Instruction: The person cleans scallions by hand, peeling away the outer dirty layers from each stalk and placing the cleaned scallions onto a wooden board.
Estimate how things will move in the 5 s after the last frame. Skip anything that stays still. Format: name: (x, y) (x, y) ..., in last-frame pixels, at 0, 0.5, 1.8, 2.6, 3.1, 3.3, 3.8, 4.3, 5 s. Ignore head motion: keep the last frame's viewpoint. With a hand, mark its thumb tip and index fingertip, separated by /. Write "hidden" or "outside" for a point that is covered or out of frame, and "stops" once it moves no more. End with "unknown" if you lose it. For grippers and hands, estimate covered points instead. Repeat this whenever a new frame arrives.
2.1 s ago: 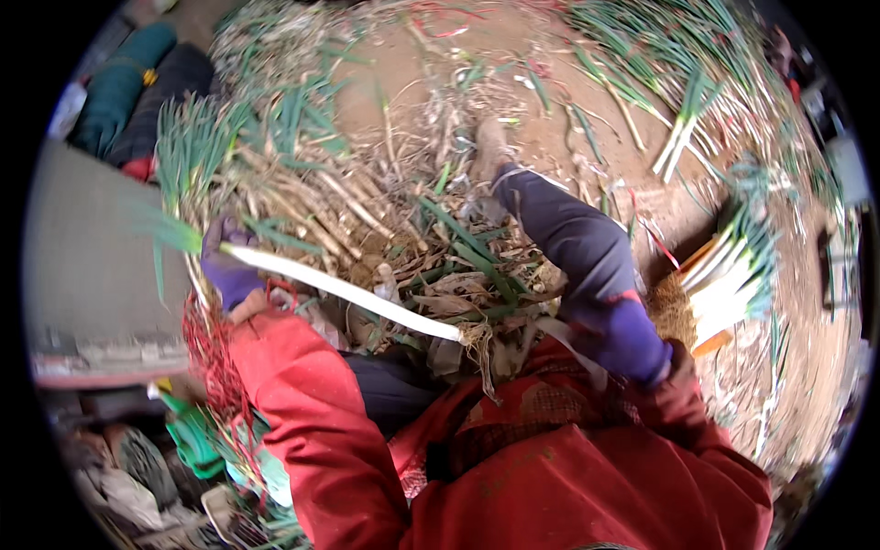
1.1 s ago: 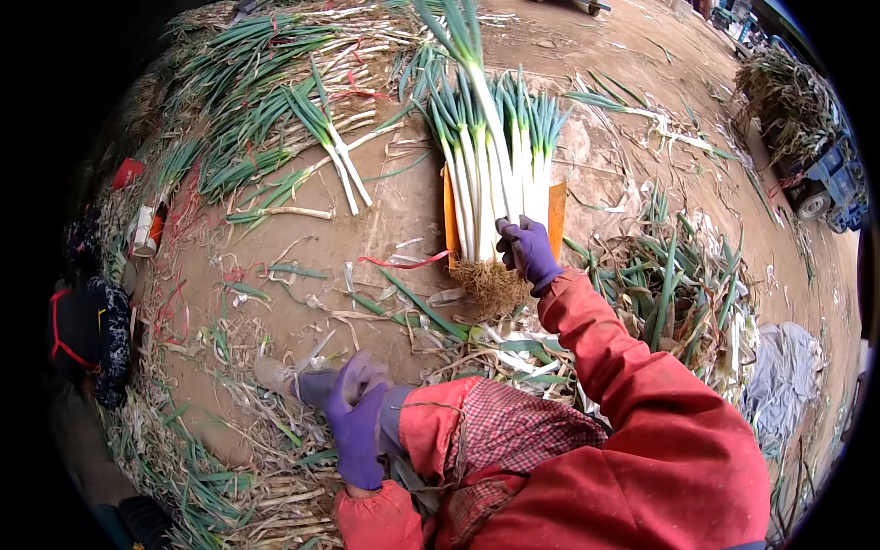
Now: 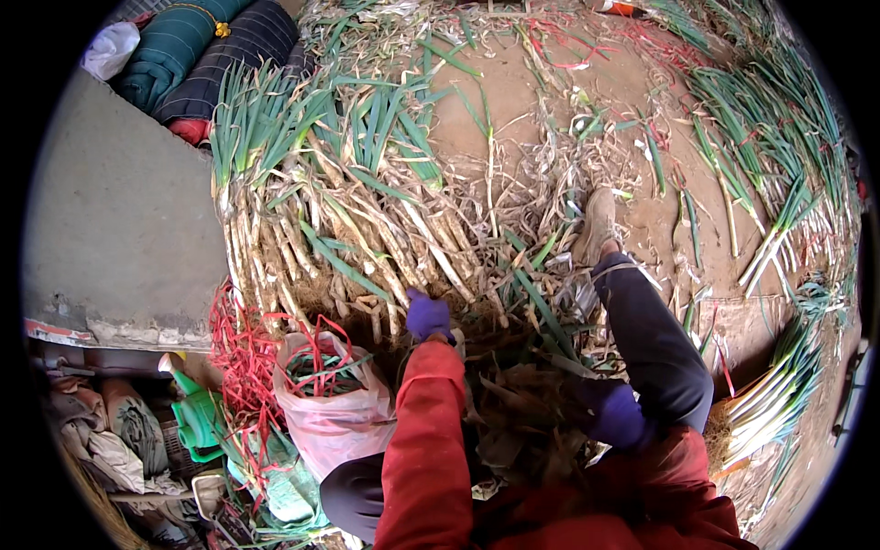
thick scallion with fanned green leaves: hidden (460, 253) (522, 367) (530, 364) (507, 374) (495, 372) (509, 350) (509, 376) (512, 372)
left hand: (441, 299)/(419, 296) (565, 396)/(554, 387) (498, 307)/(527, 320) (488, 311)/(525, 334) (483, 315)/(511, 345) (472, 298)/(513, 333) (512, 310)/(517, 325) (476, 311)/(505, 343) (442, 299)/(489, 335)
right hand: (569, 401)/(568, 382) (514, 319)/(511, 328) (601, 484)/(591, 474) (599, 442)/(600, 441) (536, 425)/(556, 417) (609, 506)/(611, 497) (505, 373)/(533, 353) (621, 500)/(631, 495) (622, 487)/(626, 481)

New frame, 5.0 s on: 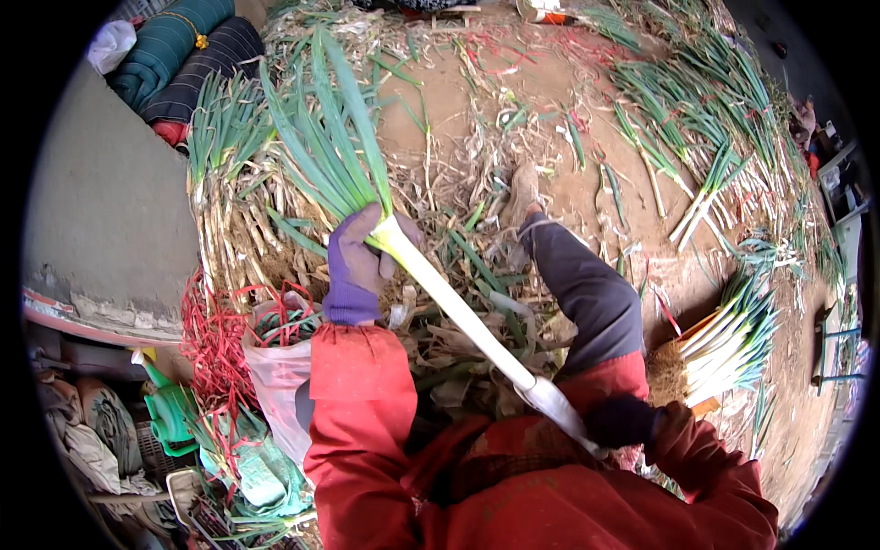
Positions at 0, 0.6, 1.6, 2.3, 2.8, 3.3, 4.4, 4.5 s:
thick scallion with fanned green leaves: (417, 265) (414, 259) (296, 264) (300, 287) (308, 293) (309, 287) (348, 261) (350, 259)
left hand: (357, 210)/(395, 239) (403, 211)/(416, 208) (256, 201)/(258, 204) (229, 212)/(236, 218) (226, 218)/(242, 226) (230, 215)/(240, 222) (320, 195)/(313, 178) (323, 194)/(316, 176)
right hand: (559, 390)/(563, 385) (500, 351)/(492, 360) (488, 384)/(485, 375) (472, 391)/(470, 356) (490, 360)/(484, 333) (497, 392)/(510, 383) (414, 333)/(414, 333) (418, 331)/(416, 332)

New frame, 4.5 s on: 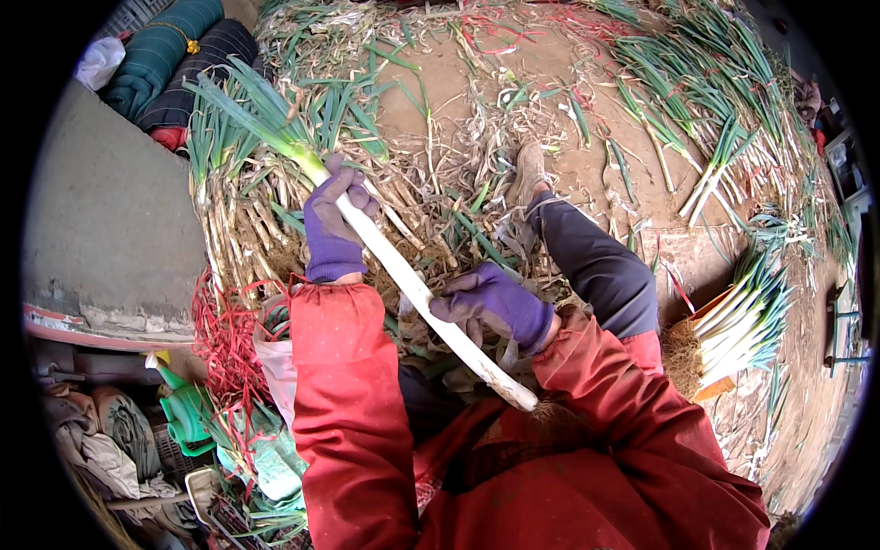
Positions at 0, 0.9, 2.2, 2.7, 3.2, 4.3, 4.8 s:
thick scallion with fanned green leaves: (371, 236) (378, 220) (407, 239) (416, 248) (410, 247) (402, 237) (392, 228)
left hand: (344, 173)/(338, 156) (303, 161)/(359, 147) (346, 166)/(377, 162) (391, 168)/(396, 158) (384, 164)/(387, 156) (401, 182)/(384, 168) (387, 173)/(369, 164)
right hand: (439, 309)/(437, 310) (444, 341)/(459, 318) (450, 281)/(443, 288) (487, 306)/(478, 314) (479, 355)/(474, 349) (485, 362)/(488, 344) (486, 366)/(497, 349)

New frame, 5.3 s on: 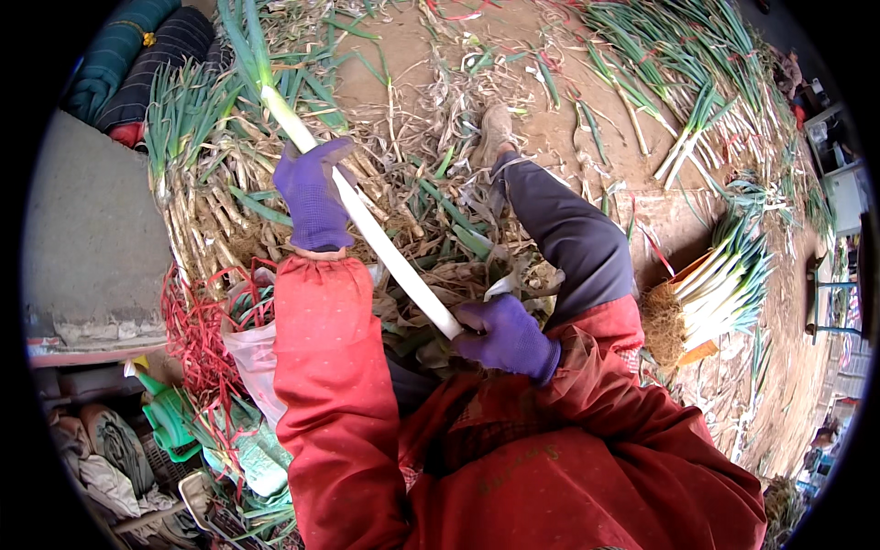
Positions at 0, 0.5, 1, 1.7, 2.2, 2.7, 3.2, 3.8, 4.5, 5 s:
thick scallion with fanned green leaves: (349, 197) (344, 203) (341, 198) (337, 205) (330, 213) (330, 206) (394, 170) (380, 179) (367, 193) (371, 188)
left hand: (341, 145)/(328, 136) (338, 145)/(327, 141) (337, 144)/(322, 138) (324, 144)/(299, 133) (314, 143)/(307, 140) (311, 141)/(309, 142) (372, 98)/(346, 89) (363, 115)/(343, 114) (351, 126)/(334, 124) (355, 127)/(340, 128)
right hand: (457, 344)/(471, 333) (466, 334)/(451, 327) (455, 328)/(462, 326) (465, 314)/(469, 318) (528, 403)/(534, 404) (496, 348)/(492, 319) (515, 341)/(518, 335) (499, 322)/(503, 320) (495, 329)/(483, 327) (488, 329)/(485, 326)

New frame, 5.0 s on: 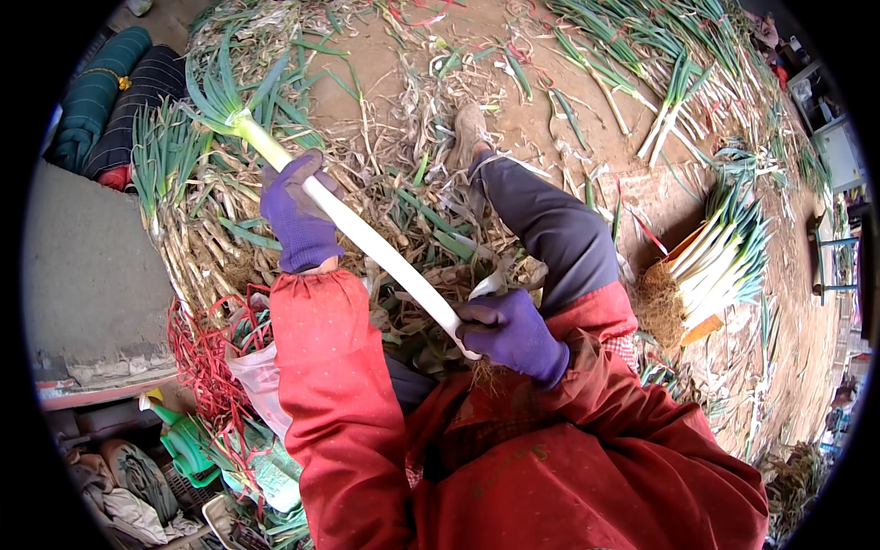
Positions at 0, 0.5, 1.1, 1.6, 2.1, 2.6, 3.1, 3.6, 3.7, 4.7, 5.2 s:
thick scallion with fanned green leaves: (334, 210) (331, 211) (330, 218) (316, 225) (314, 221) (313, 219) (317, 211) (313, 204) (315, 205) (312, 214) (318, 218)
left hand: (315, 153)/(302, 155) (310, 155)/(301, 155) (303, 161)/(291, 156) (285, 162)/(272, 150) (283, 161)/(271, 151) (280, 160)/(268, 158) (290, 154)/(274, 150) (291, 156)/(260, 143) (294, 158)/(265, 143) (292, 165)/(265, 150) (292, 167)/(273, 155)
right hand: (464, 333)/(462, 330) (470, 342)/(452, 318) (471, 338)/(456, 330) (483, 353)/(472, 354) (448, 355)/(467, 338) (453, 349)/(457, 322) (467, 347)/(456, 340) (448, 339)/(445, 333) (448, 338)/(449, 336) (445, 353)/(447, 358) (445, 349)/(444, 349)

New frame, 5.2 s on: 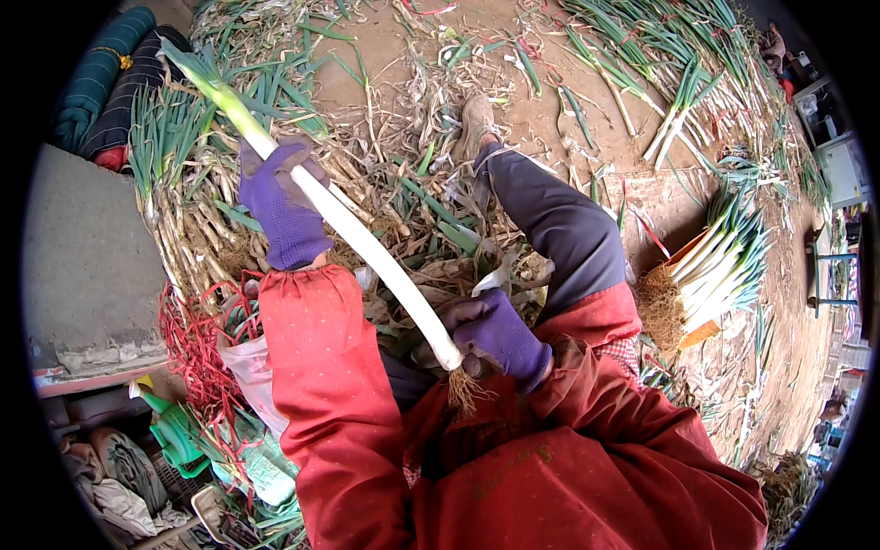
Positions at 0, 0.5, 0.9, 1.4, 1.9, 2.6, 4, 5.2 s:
thick scallion with fanned green leaves: (323, 202) (323, 206) (321, 210) (308, 213) (292, 217) (308, 202) (731, 298) hidden
left hand: (299, 147)/(279, 133) (301, 145)/(285, 137) (296, 141)/(282, 133) (278, 148)/(269, 142) (262, 145)/(264, 136) (280, 120)/(287, 102) (487, 200)/(475, 181) (281, 288)/(271, 251)
right hand: (452, 345)/(450, 344) (464, 357)/(449, 349) (470, 357)/(464, 351) (491, 355)/(495, 353) (491, 351)/(490, 342) (525, 350)/(530, 339) (621, 347)/(616, 359) (399, 230)/(403, 227)

